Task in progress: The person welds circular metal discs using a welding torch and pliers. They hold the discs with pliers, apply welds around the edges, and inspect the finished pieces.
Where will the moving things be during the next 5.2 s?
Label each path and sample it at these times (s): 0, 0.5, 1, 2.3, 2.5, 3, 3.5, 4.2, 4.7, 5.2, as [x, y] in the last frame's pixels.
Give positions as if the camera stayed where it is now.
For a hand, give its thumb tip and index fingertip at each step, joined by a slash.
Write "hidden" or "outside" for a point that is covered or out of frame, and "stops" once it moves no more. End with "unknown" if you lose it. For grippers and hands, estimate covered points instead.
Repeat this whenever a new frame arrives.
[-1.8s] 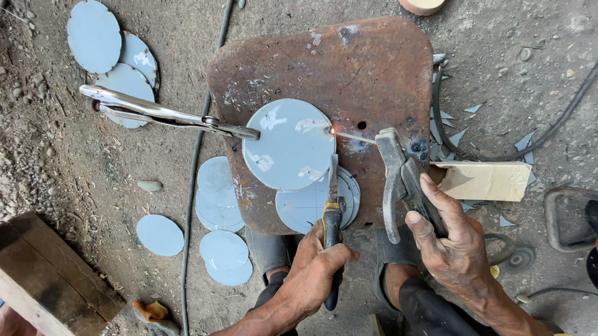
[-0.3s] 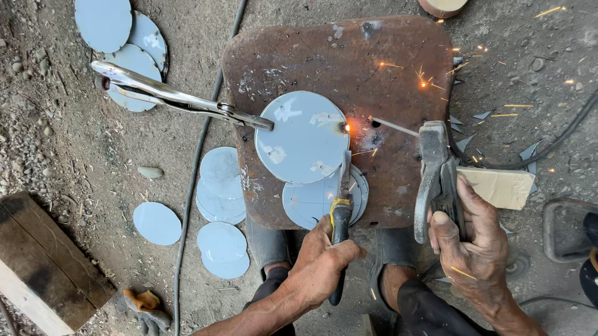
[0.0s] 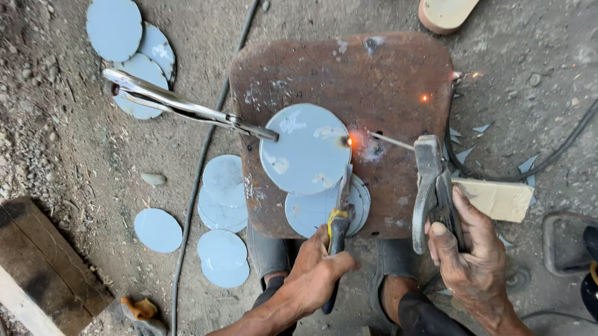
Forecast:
welding electrode holder: [434, 191] [419, 188] [431, 214] [396, 186] [396, 185] [395, 183] [399, 184] [395, 182] [408, 185] [394, 184]
yellow and black handled pliers: [339, 221] [320, 236] [327, 235] [313, 237] stops
pale blue metal disc with weld spots: [305, 149] [298, 159] [300, 155] [294, 163] stops
left hand: [353, 261]/[340, 250] [331, 278]/[321, 254] [338, 280]/[328, 262] [323, 279]/[311, 258] [323, 279]/[311, 260] [324, 277]/[318, 251] [323, 279]/[318, 251] [325, 279]/[317, 256] [324, 280]/[318, 256] [325, 280]/[313, 261]
right hand: [437, 231]/[458, 190] [426, 229]/[437, 187] [439, 252]/[455, 212] [408, 224]/[414, 186] [406, 223]/[413, 186] [403, 222]/[412, 184] [407, 222]/[417, 183] [403, 221]/[412, 184] [414, 224]/[424, 185] [401, 223]/[411, 187]

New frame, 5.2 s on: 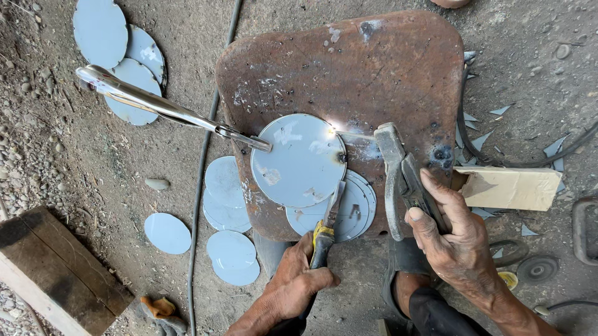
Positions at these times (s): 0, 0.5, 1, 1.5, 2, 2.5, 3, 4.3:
welding electrode holder: [403, 178] [406, 180] [483, 100] [409, 58] stops
yellow and black handled pliers: [323, 233] [323, 233] [326, 228] [329, 234] [354, 216] [366, 216] [387, 219] [399, 220]
chrome locking pliers: [169, 109] [169, 109] [169, 109] [169, 109] [169, 109] [169, 109] [169, 109] [204, 136]
pale blue metal disc with weld spots: [298, 160] [297, 160] [300, 157] [302, 156] [309, 145] [320, 145] [317, 149] [326, 132]
left hand: [335, 279]/[323, 258] [336, 277]/[332, 247] [336, 270]/[329, 243] [339, 280]/[331, 261] [374, 242]/[363, 245] [372, 235]/[365, 232] [218, 151]/[192, 91] [191, 153]/[175, 122]
right hand: [413, 218]/[422, 179] [419, 215]/[430, 175] [467, 143]/[498, 94] [417, 142]/[439, 107] [370, 257]/[357, 207] [365, 279]/[360, 215] [379, 238]/[377, 247] [408, 252]/[405, 229]

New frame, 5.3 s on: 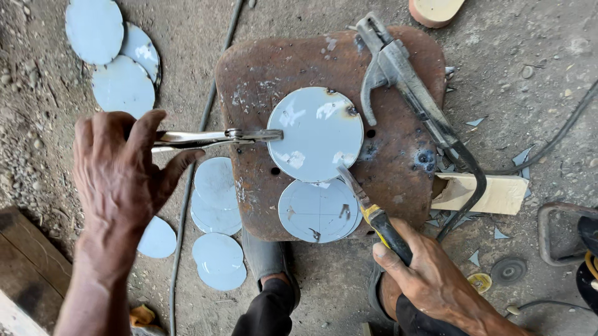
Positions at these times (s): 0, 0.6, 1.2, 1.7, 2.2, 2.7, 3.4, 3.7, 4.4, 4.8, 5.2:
welding electrode holder: [395, 68] [395, 68] [433, 53] [441, 180] [419, 176] [414, 176] [414, 177] [418, 175] [427, 177] [414, 179] [413, 178]
yellow and black handled pliers: [373, 214] [367, 213] [344, 212] [341, 214] [336, 216] stops
pale blue metal disc with weld spots: [315, 133] [313, 131] [308, 125] [307, 126] [303, 128] stops
left hand: [193, 155]/[156, 118] [397, 224]/[386, 222] [364, 237]/[358, 231] [359, 242]/[353, 235] [357, 244]/[349, 239] [356, 245]/[347, 238] [356, 245]/[346, 240] [355, 242]/[348, 239] [356, 245]/[347, 241] stops
right hand: [377, 244]/[382, 233] [410, 242]/[390, 223] [430, 94]/[448, 90] [439, 228]/[458, 186] [421, 221]/[436, 181] [418, 222]/[432, 182] [418, 221]/[431, 181] [422, 218]/[435, 178] [428, 226]/[447, 186] [418, 223]/[434, 184] [418, 222]/[431, 181]

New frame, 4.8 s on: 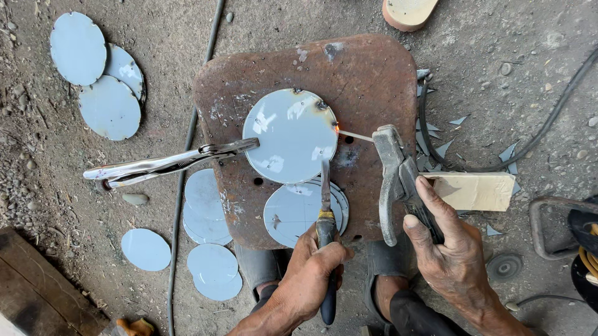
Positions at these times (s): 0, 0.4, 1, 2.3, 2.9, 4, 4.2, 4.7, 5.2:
welding electrode holder: [399, 181] [397, 180] [415, 187] [427, 190] [401, 205] [421, 203] [407, 202] [396, 202] [396, 200]
left hand: [346, 250]/[340, 246] [348, 251]/[338, 245] [346, 251]/[337, 248] [342, 251]/[338, 247] [348, 251]/[340, 246] [346, 252]/[343, 245] [348, 252]/[344, 245] stops
right hand: [408, 224]/[421, 184] [407, 223]/[418, 181] [422, 232]/[437, 193] [431, 236]/[449, 197] [414, 243]/[425, 208] [425, 240]/[442, 208] [420, 242]/[434, 206] [413, 240]/[422, 206] [416, 240]/[426, 205]

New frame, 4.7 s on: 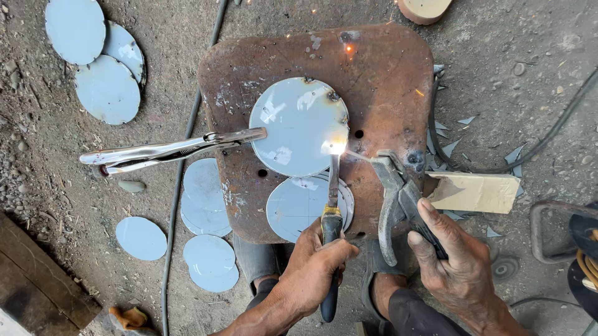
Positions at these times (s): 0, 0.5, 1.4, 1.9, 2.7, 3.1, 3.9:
welding electrode holder: [402, 201] [402, 199] [400, 199] [434, 185] [393, 57] stops
yellow and black handled pliers: [332, 217] [332, 218] [333, 218] [332, 217] [366, 197] [402, 169] [393, 180]
chrome locking pliers: [172, 151] [172, 151] [172, 151] [172, 151] [172, 151] [172, 151] [207, 171]
pale blue metal disc with weld spots: [298, 126] [296, 126] [299, 126] [300, 126] [331, 115] [347, 97] [319, 104]
left hand: [352, 246]/[349, 233] [349, 247]/[348, 238] [355, 248]/[351, 239] [350, 248]/[351, 239] [386, 216]/[379, 211] [414, 173]/[410, 201] [176, 182]/[188, 179]
right hand: [414, 239]/[425, 205] [417, 240]/[430, 205] [413, 238]/[423, 203] [432, 219]/[457, 180] [396, 197]/[401, 182] [406, 194]/[406, 172] [406, 224]/[404, 215]

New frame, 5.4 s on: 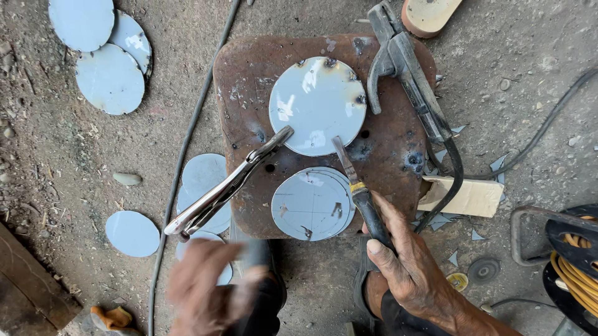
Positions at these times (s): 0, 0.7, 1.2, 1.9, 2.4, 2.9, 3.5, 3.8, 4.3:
welding electrode holder: [401, 62] [401, 62] [475, 175] [399, 187] [397, 185] [398, 186] [399, 184] stops
yellow and black handled pliers: [361, 194] [334, 192] [335, 194] [331, 197] stops
left hand: [266, 258]/[247, 239] [360, 223]/[352, 218] [355, 233]/[348, 222] [351, 239]/[345, 233] [349, 239]/[345, 232] [349, 237]/[345, 229] [350, 238]/[343, 236] [350, 239]/[344, 235] [349, 236]/[346, 227]
right hand: [377, 240]/[374, 197] [398, 128]/[434, 85] [470, 201]/[484, 181] [403, 217]/[421, 183] [399, 214]/[415, 179] [402, 218]/[422, 176] [401, 213]/[420, 179] stops

